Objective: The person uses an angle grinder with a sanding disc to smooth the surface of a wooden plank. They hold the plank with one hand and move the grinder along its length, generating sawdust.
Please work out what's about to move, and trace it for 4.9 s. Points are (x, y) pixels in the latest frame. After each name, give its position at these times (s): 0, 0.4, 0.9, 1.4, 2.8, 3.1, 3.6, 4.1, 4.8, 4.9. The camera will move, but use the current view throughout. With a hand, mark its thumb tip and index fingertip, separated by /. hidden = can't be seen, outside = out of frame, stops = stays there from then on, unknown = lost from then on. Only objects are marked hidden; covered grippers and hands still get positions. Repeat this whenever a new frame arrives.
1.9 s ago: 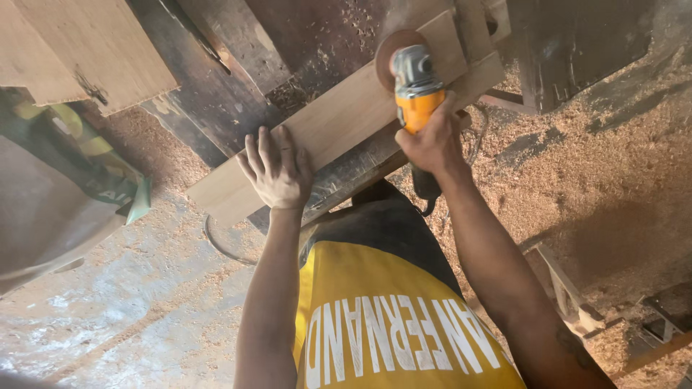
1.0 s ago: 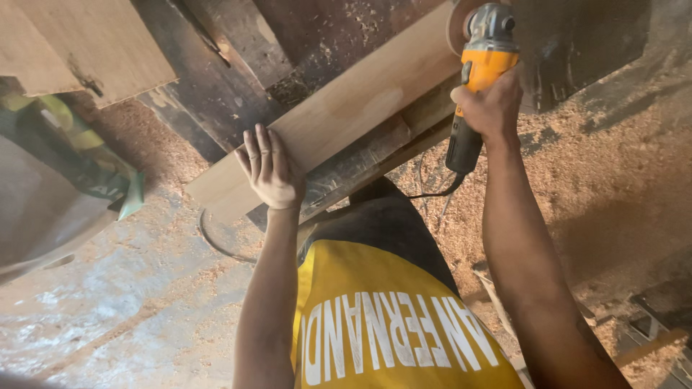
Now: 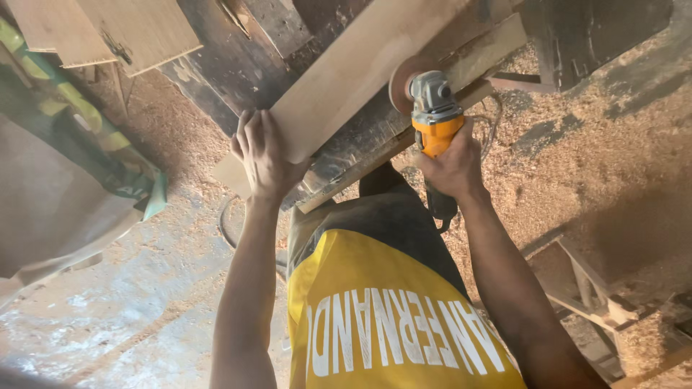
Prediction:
orange angle grinder: (438, 130) (381, 142) (471, 105) (475, 102) (394, 127) (472, 69) (386, 116) (496, 59) (364, 124) (358, 129)
long light wooden plank: (346, 76) (362, 94) (368, 91) (371, 89) (374, 70) (369, 74) (364, 86) (358, 91) (346, 73) (349, 70)
left hand: (308, 143)/(264, 109) (316, 157)/(276, 105) (321, 152)/(281, 104) (317, 153)/(274, 105) (312, 152)/(267, 108) (308, 152)/(268, 108) (311, 156)/(267, 110) (309, 156)/(269, 111) (293, 157)/(231, 119) (285, 161)/(229, 125)
right hand: (420, 150)/(454, 117) (376, 165)/(396, 128) (453, 127)/(489, 98) (459, 119)/(491, 92) (395, 153)/(418, 117) (455, 99)/(499, 56) (388, 143)/(405, 99) (474, 82)/(514, 46) (368, 151)/(383, 112) (363, 154)/(374, 116)

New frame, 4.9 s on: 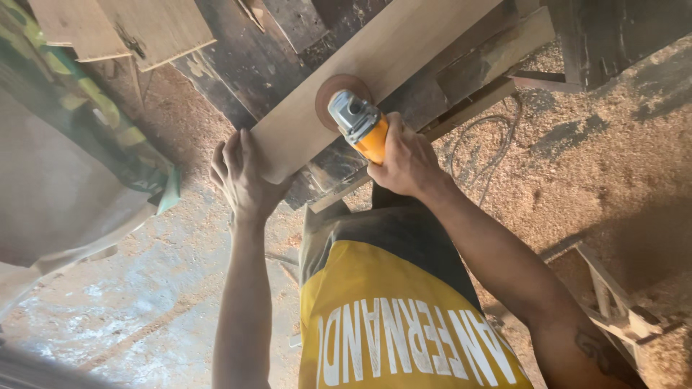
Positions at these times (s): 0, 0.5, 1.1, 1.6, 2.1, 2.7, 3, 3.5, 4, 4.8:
orange angle grinder: (370, 135) (487, 46) (365, 121) (511, 7) (393, 121) (527, 53) (573, 77) (504, 115) (337, 127) outside
long light wooden plank: (362, 76) (360, 73) (366, 71) (370, 71) (363, 72) (372, 72) (375, 72) (368, 62) (362, 62) (353, 63)
left hand: (296, 165)/(242, 130) (293, 174)/(247, 132) (290, 173)/(245, 131) (289, 176)/(247, 133) (292, 172)/(242, 131) (285, 175)/(245, 132) (291, 180)/(241, 129) (266, 163)/(263, 154) (276, 166)/(260, 152) (275, 180)/(256, 170)
right hand: (374, 160)/(387, 123) (460, 76)/(488, 42) (369, 148)/(383, 101) (488, 42)/outside (395, 147)/(414, 101) (505, 79)/(538, 45) (542, 99)/(574, 62) (475, 137)/(499, 99) (342, 154)/(347, 118) (506, 19)/outside

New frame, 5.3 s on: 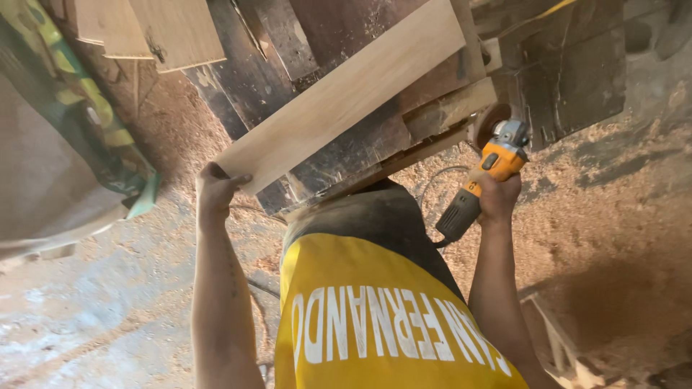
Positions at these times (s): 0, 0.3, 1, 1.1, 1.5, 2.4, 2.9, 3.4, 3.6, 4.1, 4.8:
orange angle grinder: (501, 160) (505, 164) (352, 186) (346, 197) (386, 203) (250, 168) (302, 156) (406, 107) (458, 84) (562, 21) (287, 145)
long light wooden plank: (346, 95) (353, 87) (326, 109) (329, 108) (307, 75) (314, 73) (332, 65) (336, 72) (343, 70) (353, 74) (323, 71)
left hand: (249, 177)/(234, 165) (243, 157)/(231, 155) (237, 150)/(233, 143) (234, 146)/(232, 140) (213, 133)/(209, 128) (225, 130)/(225, 120) (230, 131)/(232, 121) (229, 130)/(226, 126) (223, 129)/(226, 126) (231, 134)/(230, 128) (226, 127)/(223, 122)
right hand: (476, 171)/(493, 154) (474, 178)/(498, 157) (335, 210)/(342, 168) (328, 218)/(339, 177) (361, 218)/(377, 182) (252, 197)/(259, 152) (298, 187)/(316, 143) (389, 142)/(428, 98) (435, 116)/(478, 77) (530, 52)/(562, 22) (282, 179)/(283, 134)

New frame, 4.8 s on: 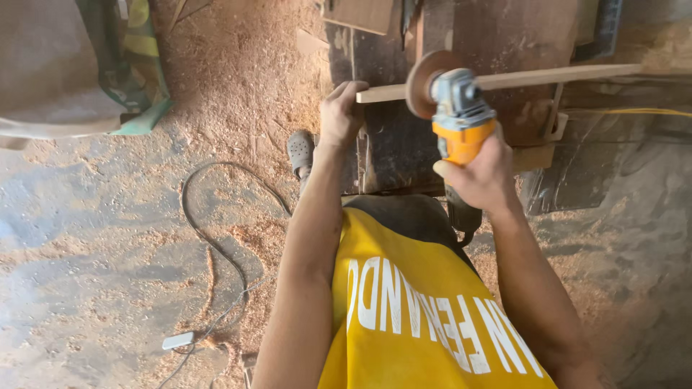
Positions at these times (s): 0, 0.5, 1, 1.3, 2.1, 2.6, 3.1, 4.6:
orange angle grinder: (465, 134) (408, 145) (525, 141) (587, 136) (587, 167) (555, 171) (518, 157) (572, 127)
long light wooden plank: (495, 81) (497, 75) (492, 82) (497, 86) (507, 84) (487, 95) (506, 70) (497, 84)
left hand: (362, 90)/(365, 85) (363, 92)/(367, 81) (358, 89)/(365, 84) (360, 89)/(366, 87) (361, 94)/(371, 87) (361, 104)/(376, 94) (372, 98)/(364, 91) (363, 95)/(365, 94)
right hand: (440, 162)/(465, 123) (403, 170)/(425, 136) (498, 161)/(534, 138) (557, 151)/(586, 130) (556, 179)/(566, 165) (520, 188)/(541, 160) (482, 180)/(503, 153) (541, 142)/(567, 120)

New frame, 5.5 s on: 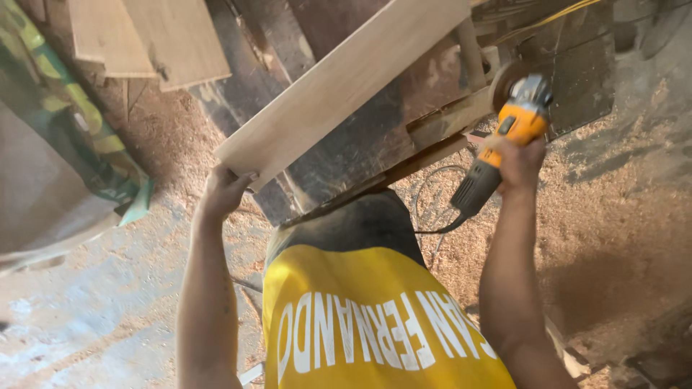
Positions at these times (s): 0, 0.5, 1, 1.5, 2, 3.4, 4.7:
orange angle grinder: (520, 122) (482, 180) (479, 190) (458, 180) (312, 159) (466, 84) (281, 170)
long light wooden plank: (351, 81) (338, 109) (338, 93) (353, 69) (335, 83) (355, 80) (346, 71)
left hand: (253, 175)/(249, 169) (232, 176)/(211, 135) (228, 163)/(221, 149) (245, 130)/(238, 126) (241, 133)/(236, 125) (236, 139)/(240, 135) (253, 129)/(247, 122)
right hand: (493, 140)/(513, 117) (457, 193)/(470, 176) (453, 203)/(468, 184) (430, 197)/(446, 170) (307, 193)/(313, 147) (446, 115)/(478, 76) (282, 199)/(288, 153)

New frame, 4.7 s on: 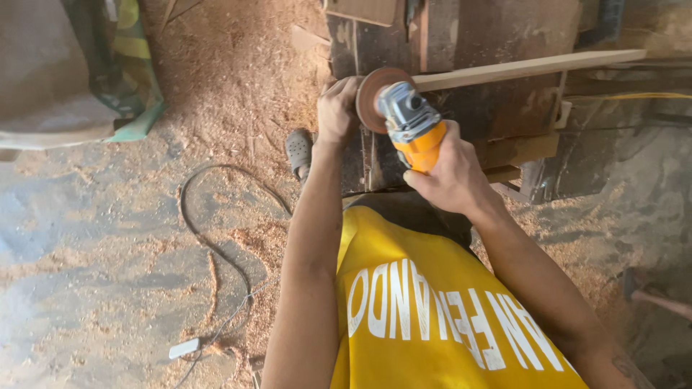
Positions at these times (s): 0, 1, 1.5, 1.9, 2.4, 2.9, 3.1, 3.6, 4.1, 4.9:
orange angle grinder: (419, 140) (587, 128) (634, 126) (549, 164) (447, 172) (417, 176) (415, 172) (496, 163) (618, 145) (586, 180)
long light wooden plank: (500, 71) (495, 84) (490, 79) (499, 82) (481, 90) (485, 87) (487, 87) (490, 94) (489, 105) (480, 58)
left hand: (368, 92)/(367, 83) (361, 94)/(364, 92) (354, 97)/(358, 90) (361, 98)/(366, 89) (358, 103)/(371, 89) (369, 104)/(371, 87) (369, 103)/(371, 87) (361, 100)/(373, 89) (365, 105)/(371, 97) (366, 124)/(355, 113)
right hand: (410, 169)/(434, 126) (560, 145)/(589, 122) (599, 135)/(620, 120) (518, 179)/(536, 150) (433, 200)/(461, 159) (410, 206)/(431, 164) (409, 202)/(430, 162) (479, 188)/(510, 158) (593, 160)/(624, 144) (563, 183)/(569, 172)

